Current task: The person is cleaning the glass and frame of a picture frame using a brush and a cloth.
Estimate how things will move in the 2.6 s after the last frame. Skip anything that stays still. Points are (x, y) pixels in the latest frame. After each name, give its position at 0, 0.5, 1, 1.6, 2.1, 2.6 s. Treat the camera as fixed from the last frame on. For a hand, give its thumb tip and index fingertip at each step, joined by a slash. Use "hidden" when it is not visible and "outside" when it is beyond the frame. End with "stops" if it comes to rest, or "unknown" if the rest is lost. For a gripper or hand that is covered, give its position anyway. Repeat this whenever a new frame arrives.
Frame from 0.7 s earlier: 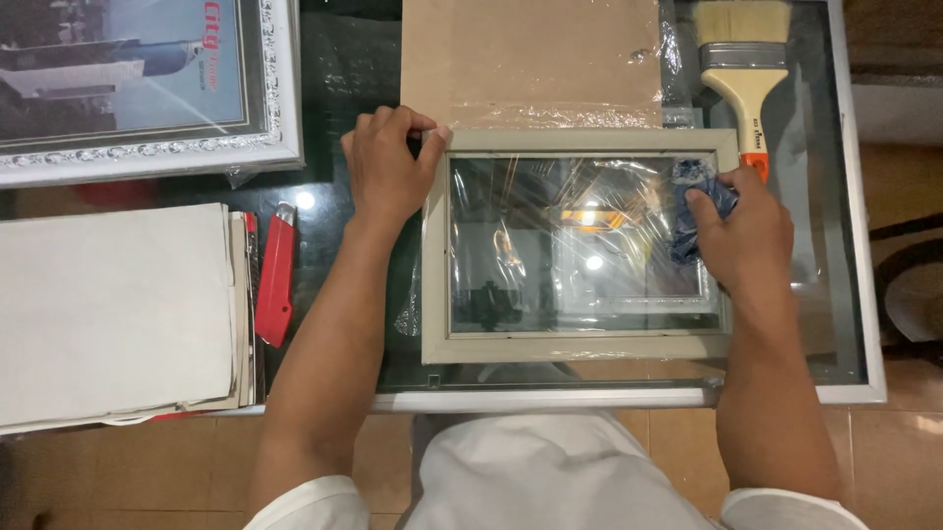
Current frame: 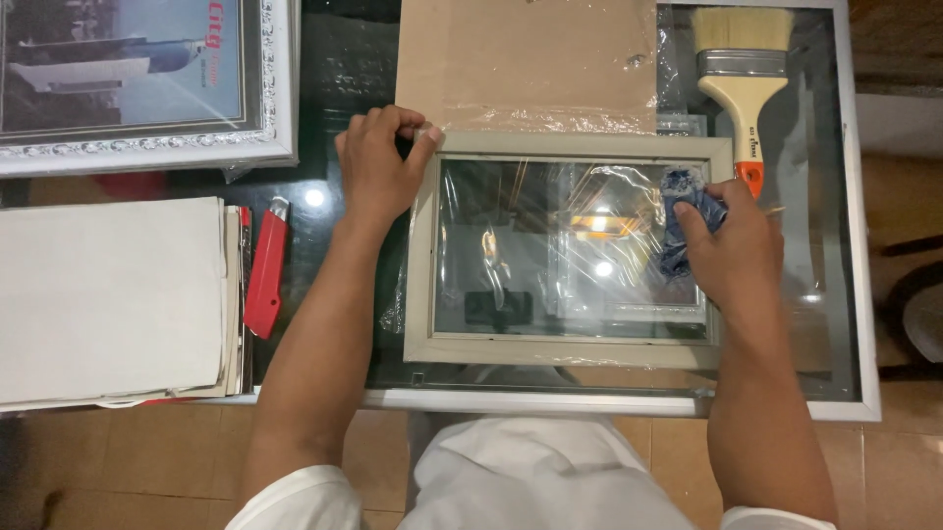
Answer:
blue patterned cloth: (684, 209) (684, 212) (451, 172) (694, 271) (482, 234) (511, 196)
right hand: (685, 213)/(708, 200) (682, 215)/(705, 196) (467, 185)/(458, 164) (689, 282)/(710, 260) (489, 251)/(492, 229) (513, 223)/(531, 208)

